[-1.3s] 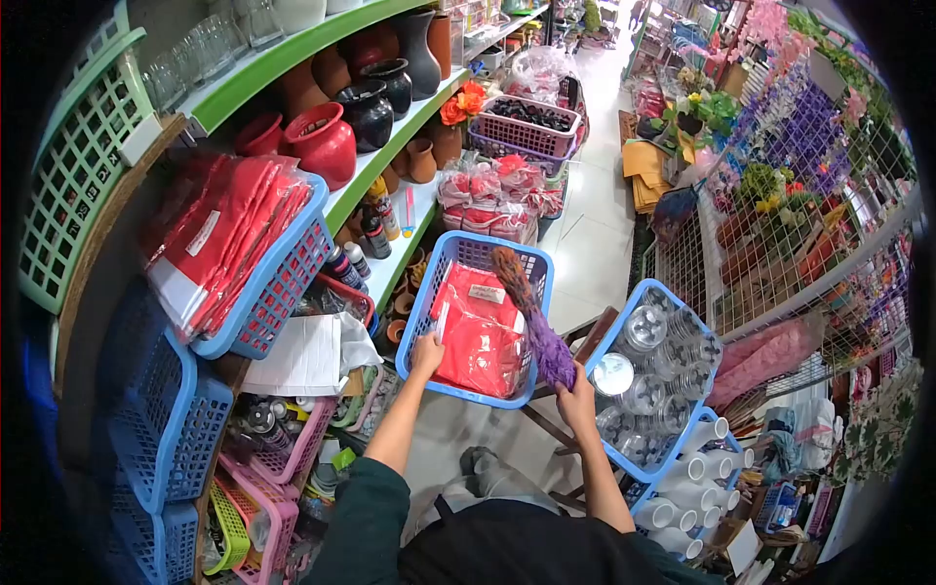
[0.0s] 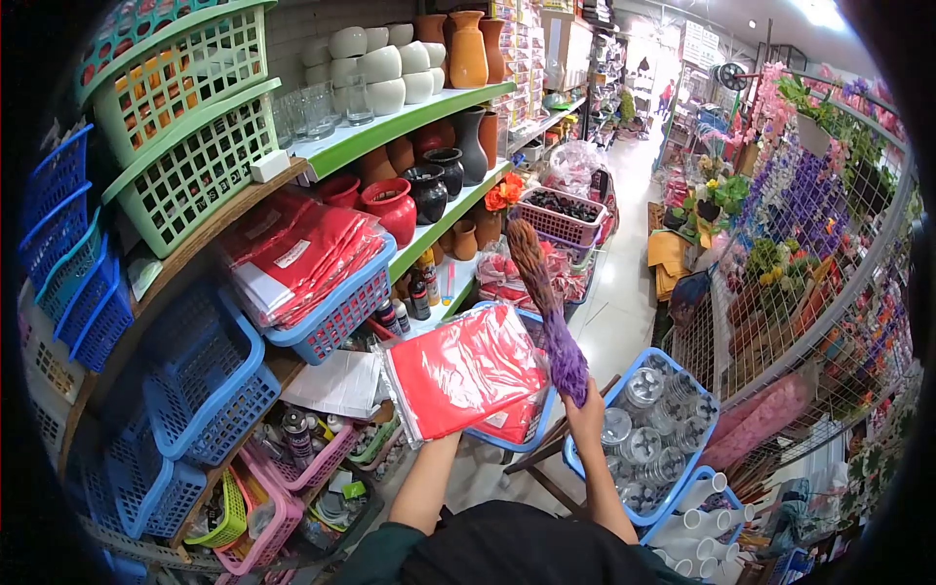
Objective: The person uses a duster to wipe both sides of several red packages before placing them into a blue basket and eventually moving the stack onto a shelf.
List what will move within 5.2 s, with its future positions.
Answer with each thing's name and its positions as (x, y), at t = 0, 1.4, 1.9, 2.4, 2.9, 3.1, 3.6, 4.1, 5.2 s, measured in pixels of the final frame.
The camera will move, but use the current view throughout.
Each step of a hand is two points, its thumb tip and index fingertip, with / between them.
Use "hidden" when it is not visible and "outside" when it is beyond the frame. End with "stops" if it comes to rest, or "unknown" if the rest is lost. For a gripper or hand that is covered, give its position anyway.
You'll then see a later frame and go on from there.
purple and brown duster: (550, 310) (447, 439) (501, 361) (509, 348) (535, 375) (552, 394) (552, 394) (552, 394) (456, 406)
red package in clear plastic: hidden hidden hidden hidden (463, 389) (469, 383) (568, 339) (481, 377) hidden
right hand: (566, 392)/(578, 378) (549, 458)/(541, 437) (557, 432)/(560, 421) (542, 416)/(549, 413) (544, 405)/(556, 379) (518, 405)/(505, 390) (629, 358)/(598, 335) (472, 437)/(461, 390) (553, 435)/(549, 416)

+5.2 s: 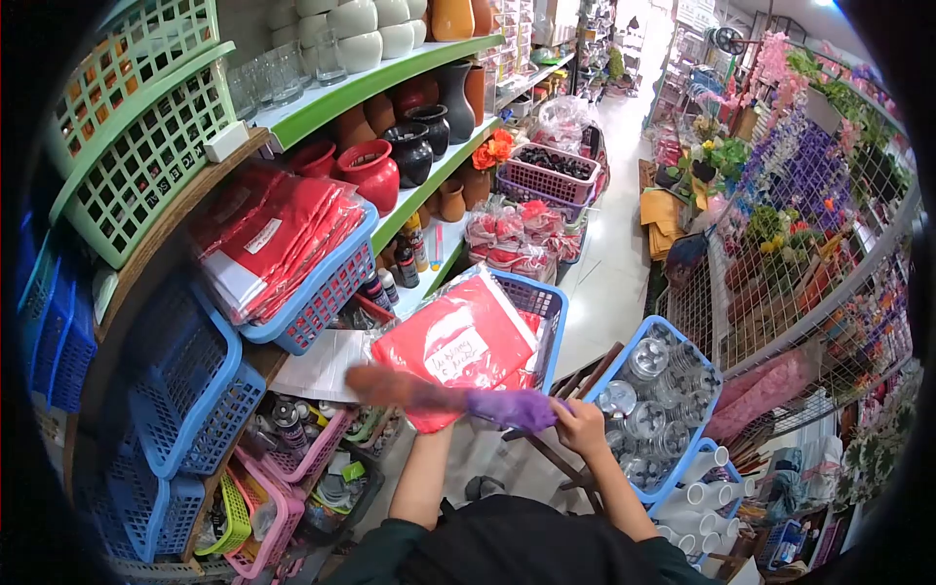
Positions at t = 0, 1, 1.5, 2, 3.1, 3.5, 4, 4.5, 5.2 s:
purple and brown duster: (456, 399) (474, 393) (466, 412) (460, 383) (521, 338) stops
red package in clear plastic: hidden hidden hidden hidden (470, 367) (457, 353) (390, 328) (283, 253) (265, 237)
right hand: (559, 417)/(555, 398) (578, 421)/(578, 401) (567, 434)/(563, 415) (548, 427)/(545, 405) (552, 354)/(540, 357) (543, 337)/(537, 322) (478, 295)/(467, 281) (353, 195)/(348, 190) (341, 285)/(337, 262)

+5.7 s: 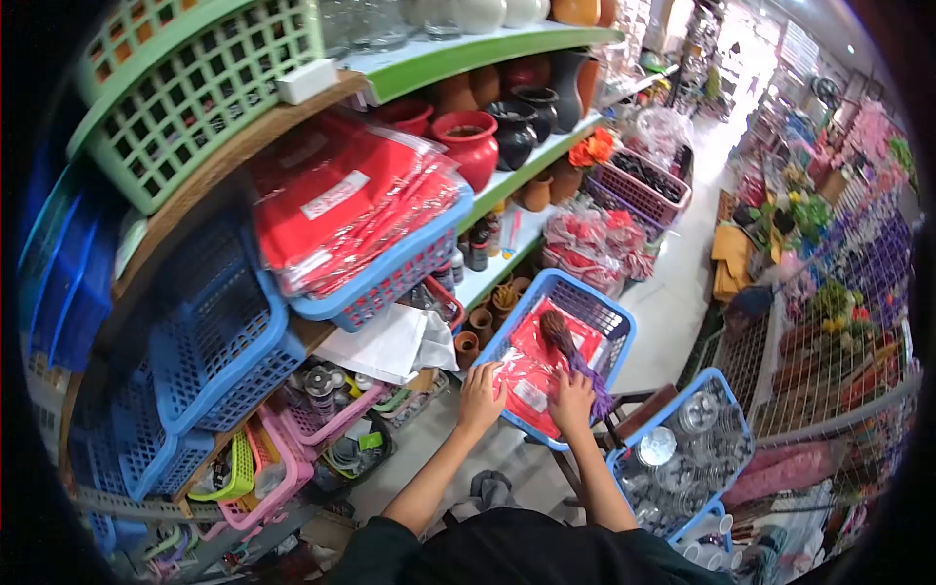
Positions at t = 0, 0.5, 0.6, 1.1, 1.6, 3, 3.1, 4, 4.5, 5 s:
purple and brown duster: (575, 360) (591, 361) (597, 361) (594, 356) (592, 355) (668, 303) (668, 294) (529, 411) (617, 344) (553, 376)
red package in clear plastic: (529, 393) (534, 394) (535, 395) (534, 398) (538, 396) (555, 360) (544, 367) hidden hidden hidden
left hand: (504, 383)/(499, 365) (516, 394)/(507, 377) (513, 393)/(503, 377) (497, 377)/(492, 377) (505, 371)/(500, 367) (478, 367)/(510, 345) unknown
right hand: (553, 396)/(563, 371) (609, 421)/(619, 395) (612, 424)/(624, 398) (607, 412)/(618, 391) (606, 404)/(612, 388) (618, 392)/(627, 368) (619, 391)/(631, 366) (620, 446)/(627, 436) (628, 438)/(634, 436) (618, 444)/(626, 444)

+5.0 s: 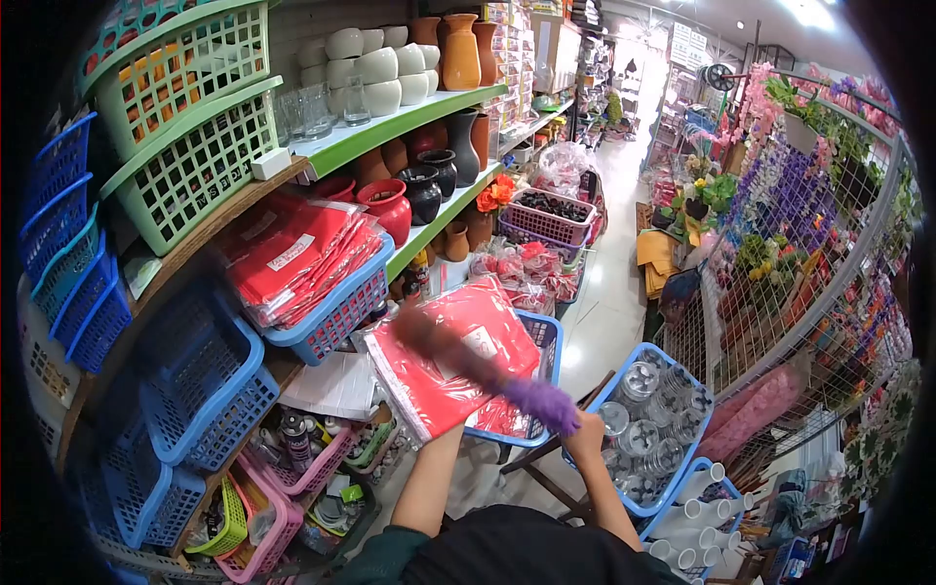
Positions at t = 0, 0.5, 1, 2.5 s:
purple and brown duster: (488, 374) (469, 425) (472, 400) hidden
right hand: (563, 416)/(570, 415) (555, 421)/(561, 418) (540, 425)/(547, 422) (619, 358)/(585, 337)

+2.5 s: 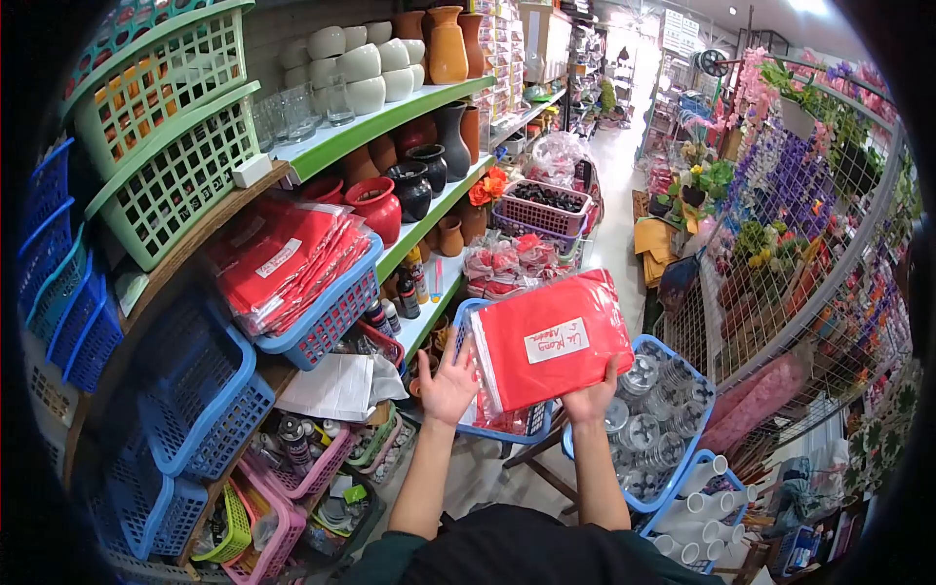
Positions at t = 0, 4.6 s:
right hand: (616, 354)/(581, 333) (558, 398)/(562, 394)

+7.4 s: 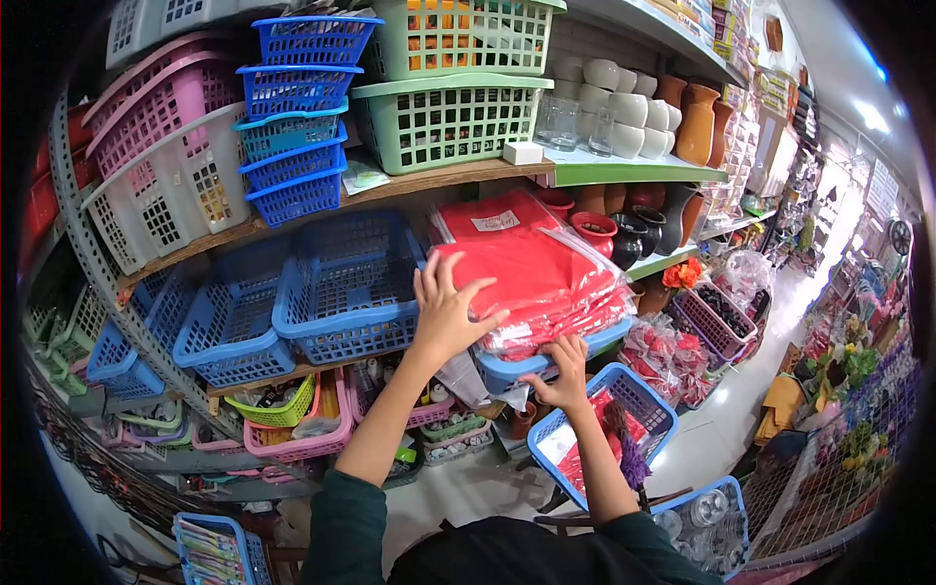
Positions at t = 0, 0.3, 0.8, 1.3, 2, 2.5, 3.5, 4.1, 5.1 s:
red package in clear plastic: (491, 233) (491, 233) (491, 233) (491, 233) (491, 233) (527, 293) (521, 300) (517, 307) (501, 266)
red package in clear plastic: (529, 278) (546, 288) (513, 226) (515, 230) (500, 218) (499, 213) (507, 220) (499, 220) (478, 207)
blue plastic basket: (535, 310) (544, 320) (538, 315) (537, 319) (530, 302) (526, 294) (526, 299) (522, 304) (504, 278)
left hand: (499, 311)/(484, 282) (512, 316)/(506, 289) (504, 267)/(492, 247) (494, 278)/(490, 254) (516, 360)/(519, 329) (514, 372)/(504, 354) (493, 360)/(489, 365) (482, 364)/(479, 369) (486, 313)/(480, 315)
right hand: (519, 377)/(544, 355) (530, 403)/(554, 381) (530, 410)/(554, 387) (531, 412)/(553, 389) (514, 385)/(540, 365) (502, 375)/(522, 352) (608, 348)/(629, 338) (625, 328)/(613, 317) (594, 281)/(582, 274)

